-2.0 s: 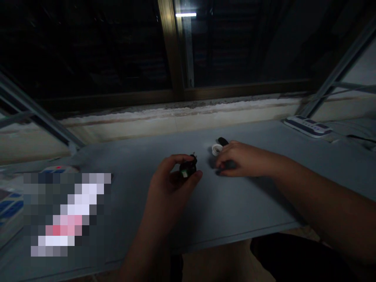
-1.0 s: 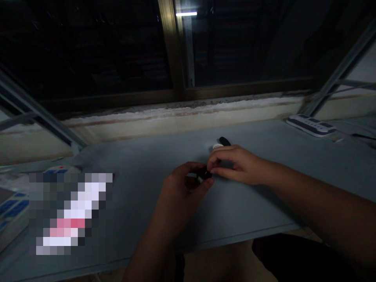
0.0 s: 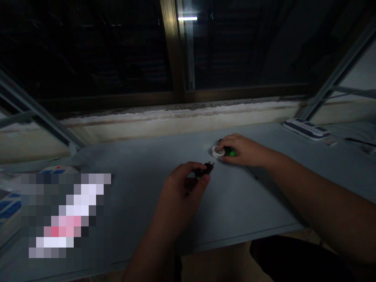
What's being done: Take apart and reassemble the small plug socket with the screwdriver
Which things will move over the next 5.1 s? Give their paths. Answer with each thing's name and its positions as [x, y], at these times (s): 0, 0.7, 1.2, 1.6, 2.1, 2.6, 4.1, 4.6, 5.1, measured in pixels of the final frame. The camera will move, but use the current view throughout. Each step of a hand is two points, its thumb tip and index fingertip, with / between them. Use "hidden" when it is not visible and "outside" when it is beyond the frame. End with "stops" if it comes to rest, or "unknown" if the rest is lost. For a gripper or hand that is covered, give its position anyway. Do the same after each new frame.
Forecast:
black plug body with prongs: [203, 170] [207, 171] [205, 171] [208, 172] [208, 174] [208, 178] [203, 187] stops
white round socket cup: [218, 151] [210, 158] [207, 161] [208, 160] [208, 164] [207, 168] [216, 183] stops
green and black screwdriver: [230, 151] [230, 151] [230, 151] [230, 151] [230, 151] [230, 151] [275, 114] [276, 121] [275, 130]
left hand: [210, 176]/[207, 170] [212, 177]/[207, 167] [213, 176]/[208, 167] [213, 175]/[209, 166] [213, 175]/[207, 164] [214, 178]/[201, 153] [216, 193]/[223, 175] stops
right hand: [222, 159]/[218, 153] [217, 162]/[215, 160] [215, 166]/[213, 162] [215, 166]/[213, 161] [216, 178]/[211, 166] [210, 192]/[206, 169] [256, 144]/[308, 71] [254, 155]/[309, 90] [243, 167]/[323, 107]

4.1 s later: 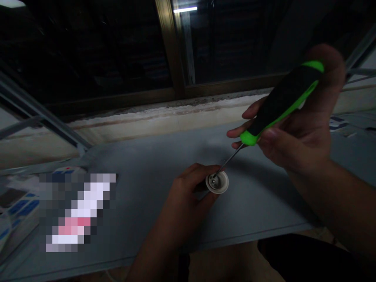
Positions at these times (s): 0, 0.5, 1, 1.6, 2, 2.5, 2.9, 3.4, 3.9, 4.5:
black plug body with prongs: [205, 185] [205, 185] [205, 186] [208, 189] [202, 188] [199, 185] [198, 184] [199, 183] [199, 183] [196, 182]
white round socket cup: [217, 182] [218, 181] [219, 182] [223, 186] [216, 183] [213, 180] [212, 178] [213, 178] [213, 178] [210, 176]
green and black screwdriver: [281, 103] [283, 112] [281, 123] [298, 132] [241, 121] hidden hidden hidden hidden hidden
left hand: [219, 191]/[226, 172] [220, 190]/[226, 172] [220, 190]/[228, 171] [226, 195]/[233, 177] [223, 193]/[224, 173] [224, 193]/[220, 170] [222, 190]/[217, 168] [223, 189]/[220, 167] [222, 188]/[218, 168] [220, 186]/[215, 166]
right hand: [259, 139]/[323, 47] [257, 152]/[325, 70] [245, 165]/[344, 90] unknown

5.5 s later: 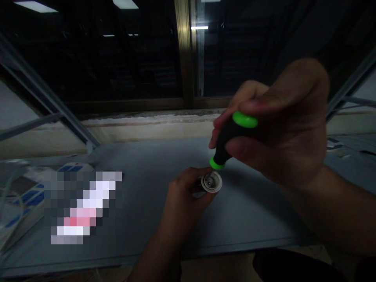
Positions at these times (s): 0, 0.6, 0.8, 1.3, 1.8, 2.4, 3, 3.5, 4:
black plug body with prongs: [199, 186] [196, 184] [196, 183] [195, 183] [194, 182] [201, 167] stops
white round socket cup: [211, 182] [209, 180] [208, 180] [207, 180] stops
green and black screwdriver: [231, 139] [243, 141] hidden hidden [228, 150] [242, 119] [241, 123] [245, 133] hidden
left hand: [218, 191]/[216, 174] [213, 188]/[214, 171] [213, 187]/[212, 171] [211, 187]/[211, 172] [210, 186]/[210, 172] [206, 181]/[212, 165] [206, 181]/[216, 163] [205, 181]/[215, 164] [205, 181]/[213, 166]

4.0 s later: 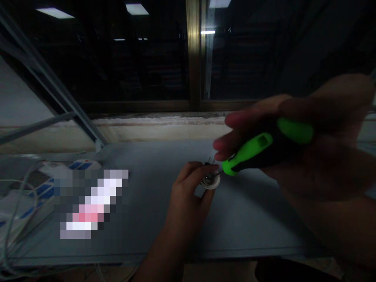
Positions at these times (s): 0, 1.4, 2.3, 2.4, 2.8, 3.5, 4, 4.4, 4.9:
black plug body with prongs: [208, 167] [208, 168] [204, 168] [204, 168] [201, 167] [203, 168] [201, 168] [200, 168] [209, 173]
green and black screwdriver: hidden [266, 144] [257, 138] [257, 139] [262, 144] [257, 141] [252, 136] [245, 136] [261, 116]
left hand: [211, 183]/[219, 168] [210, 184]/[220, 170] [209, 182]/[216, 169] [208, 182]/[216, 169] [207, 181]/[212, 167] [208, 182]/[214, 169] [208, 182]/[212, 168] [208, 181]/[212, 167] [213, 185]/[209, 176]

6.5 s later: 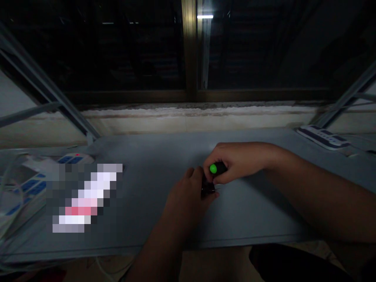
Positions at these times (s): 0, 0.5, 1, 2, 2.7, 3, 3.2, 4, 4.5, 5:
green and black screwdriver: [217, 168] [214, 171] [212, 167] [249, 137] [245, 139] [245, 139] [247, 140] [250, 134] [249, 135] [246, 140]
left hand: [214, 195]/[208, 180] [212, 192]/[206, 181] [211, 192]/[208, 183] [216, 195]/[212, 187] [221, 197]/[216, 185] [216, 193]/[214, 188] [216, 193]/[215, 189] [216, 193]/[212, 187] [217, 193]/[214, 188] [217, 193]/[216, 191]
right hand: [217, 184]/[211, 186] [211, 189]/[210, 187] [208, 190]/[211, 181] [273, 90]/[262, 126] [266, 100]/[259, 136] [264, 102]/[259, 136] [273, 100]/[258, 133] [275, 87]/[264, 126] [276, 86]/[266, 129] [267, 105]/[255, 130]

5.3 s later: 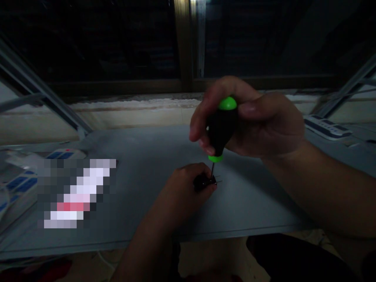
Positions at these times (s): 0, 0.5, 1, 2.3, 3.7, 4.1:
black plug body with prongs: [204, 182] [205, 182] [205, 182] [204, 182] [197, 169] [199, 159]
white round socket cup: hidden hidden hidden hidden [205, 178] [210, 157]
green and black screwdriver: [221, 129] [229, 132] [227, 135] [226, 130] [312, 280] [232, 263]
left hand: [213, 186]/[213, 183] [213, 188]/[213, 184] [213, 188]/[213, 183] [213, 188]/[213, 185] [204, 169]/[201, 171] [210, 161]/[208, 152]
right hand: [226, 118]/[212, 111] [247, 128]/[243, 105] [226, 121]/[225, 119] [228, 124]/[233, 109] outside outside/[227, 265]

